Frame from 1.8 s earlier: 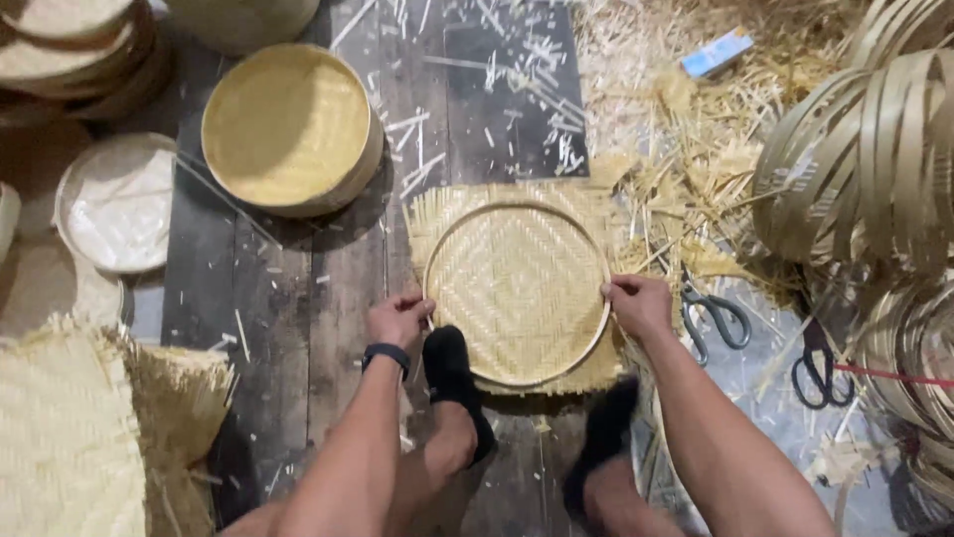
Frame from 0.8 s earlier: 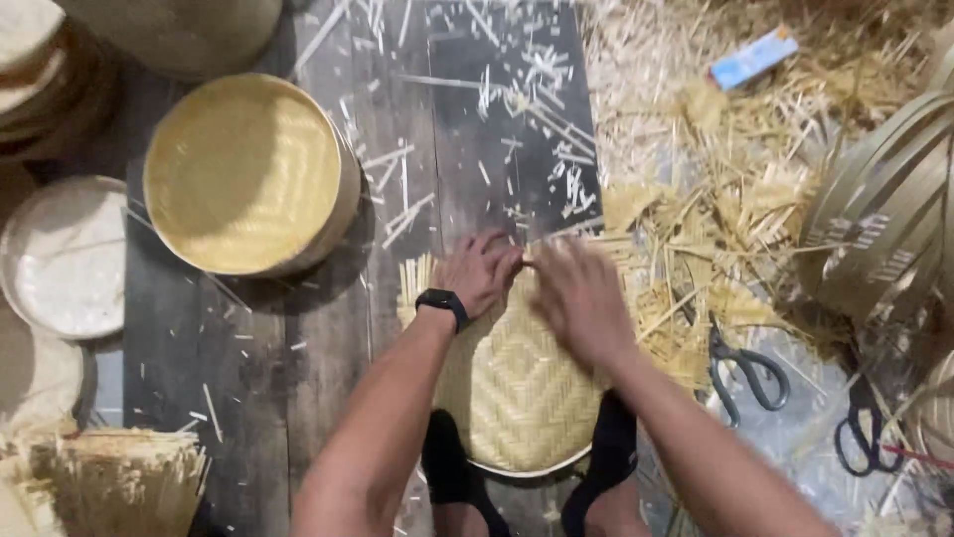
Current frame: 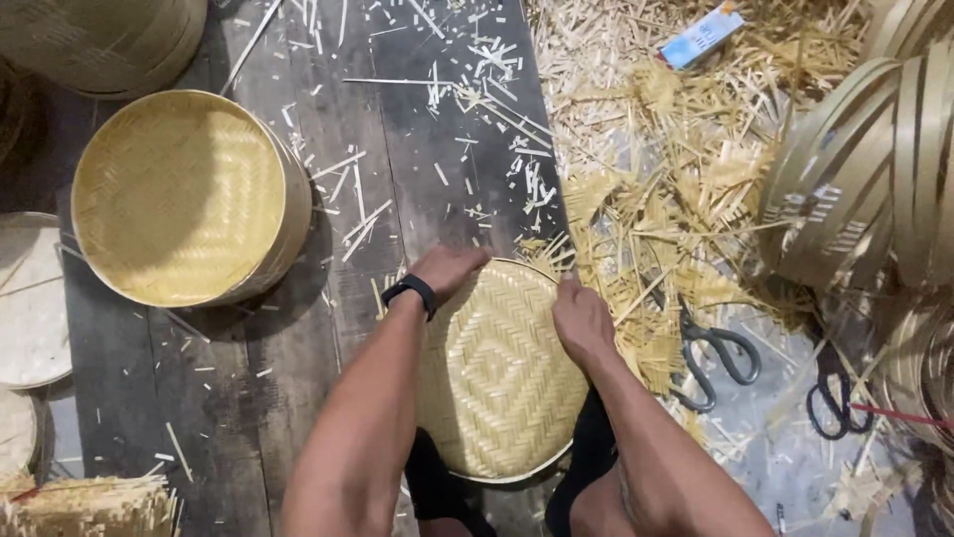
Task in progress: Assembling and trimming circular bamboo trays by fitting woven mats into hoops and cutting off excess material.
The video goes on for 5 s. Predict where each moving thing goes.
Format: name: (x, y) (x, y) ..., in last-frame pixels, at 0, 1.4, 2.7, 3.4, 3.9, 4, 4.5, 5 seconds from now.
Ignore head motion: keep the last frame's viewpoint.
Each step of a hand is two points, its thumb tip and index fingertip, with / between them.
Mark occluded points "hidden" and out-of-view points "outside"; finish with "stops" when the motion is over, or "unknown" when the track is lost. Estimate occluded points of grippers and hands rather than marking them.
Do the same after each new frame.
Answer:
thin bamboo hoop: (495, 370) (502, 381) (521, 382) (522, 388) (520, 393) (526, 391) (518, 389) (514, 402)
woven bamboo mat: (495, 367) (501, 375) (522, 386) (523, 391) (522, 396) (527, 394) (517, 395) (509, 407)
round wooden mold with handle frame: hidden hidden (521, 381) (520, 386) (519, 390) (525, 387) (518, 385) (512, 399)
large gray-handled scissors: (701, 343) (701, 343) (711, 380) (705, 351) (630, 361) (638, 365) (640, 345) (605, 335)
left hand: (489, 252)/(481, 266) (385, 348)/(403, 337) (584, 399)/(541, 337) (580, 403)/(540, 338) (575, 409)/(540, 338) (574, 418)/(544, 339) (559, 440)/(561, 363) (536, 456)/(550, 370)
right hand: (567, 274)/(566, 301) (625, 341)/(607, 345) (708, 433)/(693, 419) (692, 366)/(703, 376) (651, 388)/(662, 361) (655, 386)/(668, 365) (642, 370)/(670, 355) (624, 360)/(651, 341)

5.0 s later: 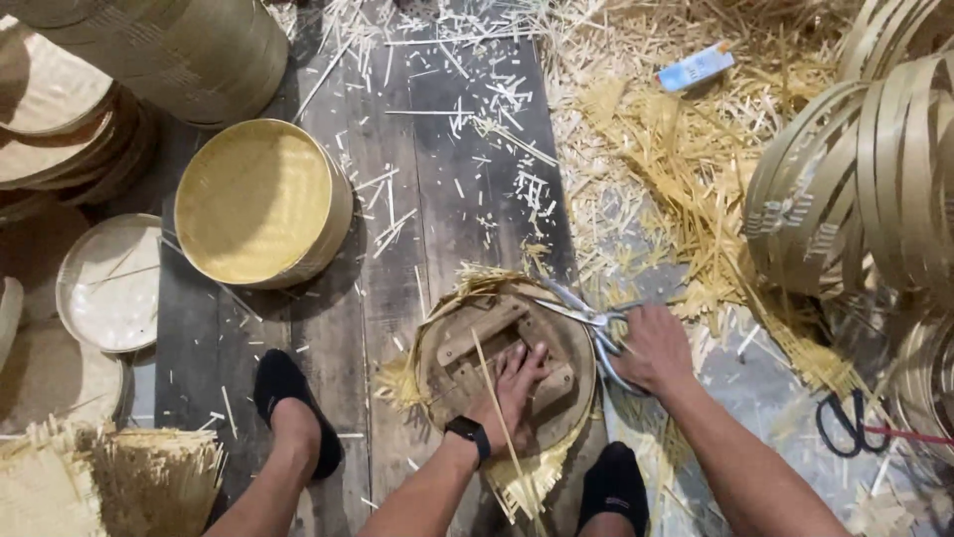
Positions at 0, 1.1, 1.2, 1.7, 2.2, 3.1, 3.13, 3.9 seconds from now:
large gray-handled scissors: (599, 324) (629, 332) (617, 328) (601, 321) (597, 330) stops
left hand: (525, 425)/(538, 344) (527, 445)/(534, 368) (525, 439)/(536, 369) (570, 369)/(495, 326) (558, 406)/(515, 329) (508, 416)/(540, 368) (505, 417)/(539, 368) (555, 424)/(516, 354)
right hand: (612, 344)/(640, 327) (642, 344)/(653, 334) (631, 342)/(651, 331) (607, 340)/(640, 325) (598, 341)/(630, 322) (612, 340)/(626, 332) (617, 344)/(628, 335) (610, 351)/(638, 345)

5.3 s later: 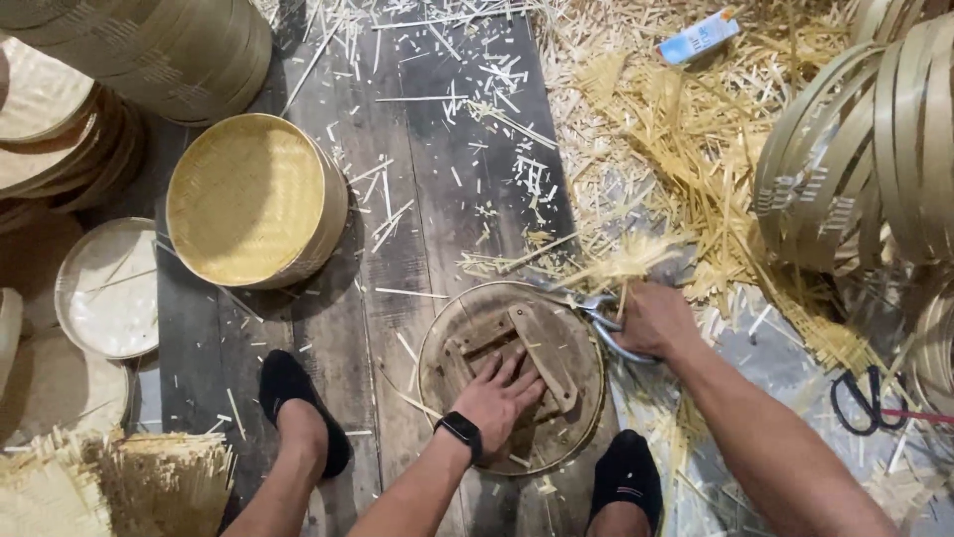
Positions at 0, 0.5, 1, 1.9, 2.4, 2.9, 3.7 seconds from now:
thin bamboo hoop: (511, 377) (514, 383) (505, 385) (515, 381) (521, 359) (521, 364) (448, 327)
round wooden mold with handle frame: (511, 376) (514, 384) (514, 384) (514, 381) (521, 358) (521, 362) (635, 414)
large gray-handled scissors: (592, 306) (693, 327) stops
left hand: (506, 437)/(540, 378) (558, 297)/(551, 291) (566, 313)/(550, 307) (423, 361)/(422, 367) (483, 437)/(483, 437) (493, 432)/(492, 433) (363, 337)/(367, 314)
right hand: (608, 327)/(638, 322) (639, 373)/(653, 354) (591, 381)/(595, 384) (588, 421)/(594, 413) (603, 411)/(606, 402) (603, 393)/(617, 379) (686, 385)/(655, 368)

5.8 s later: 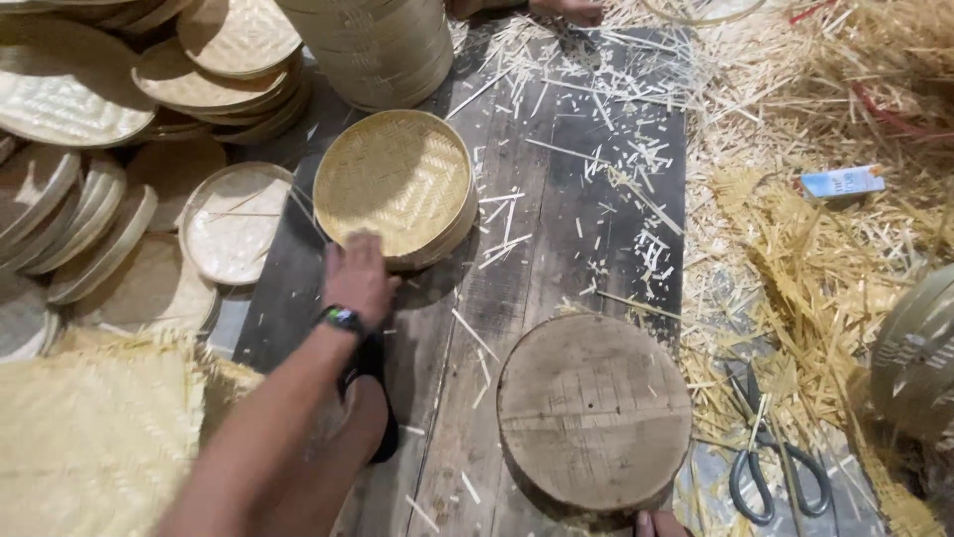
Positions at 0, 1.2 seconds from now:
left hand: (391, 283)/(367, 235) (212, 490)/(145, 472)

